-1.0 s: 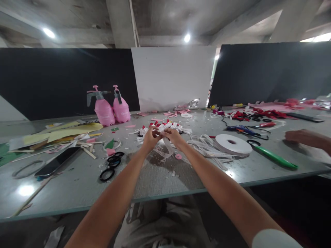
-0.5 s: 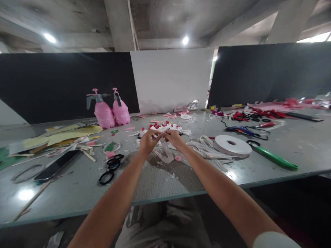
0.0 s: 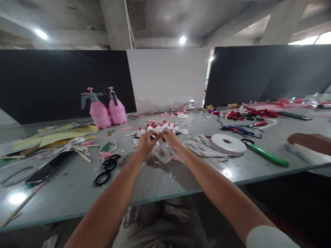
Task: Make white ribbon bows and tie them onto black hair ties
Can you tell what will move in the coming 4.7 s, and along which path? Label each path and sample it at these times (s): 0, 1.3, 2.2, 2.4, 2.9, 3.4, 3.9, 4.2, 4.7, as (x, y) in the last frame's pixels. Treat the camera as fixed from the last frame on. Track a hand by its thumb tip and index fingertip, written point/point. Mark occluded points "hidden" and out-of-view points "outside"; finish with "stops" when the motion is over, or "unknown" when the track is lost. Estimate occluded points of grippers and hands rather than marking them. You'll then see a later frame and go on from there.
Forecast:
white ribbon strip: (162, 148) (161, 146) (159, 143) (160, 144) (160, 145) (160, 147) (160, 141) (159, 143) (160, 147)
right hand: (160, 133)/(162, 138) (160, 132)/(161, 135) (158, 134)/(160, 137) (158, 135)/(161, 138) (156, 138)/(159, 140) (156, 137)/(158, 140) (160, 134)/(162, 130) (161, 134)/(159, 134) (160, 139)/(159, 139)

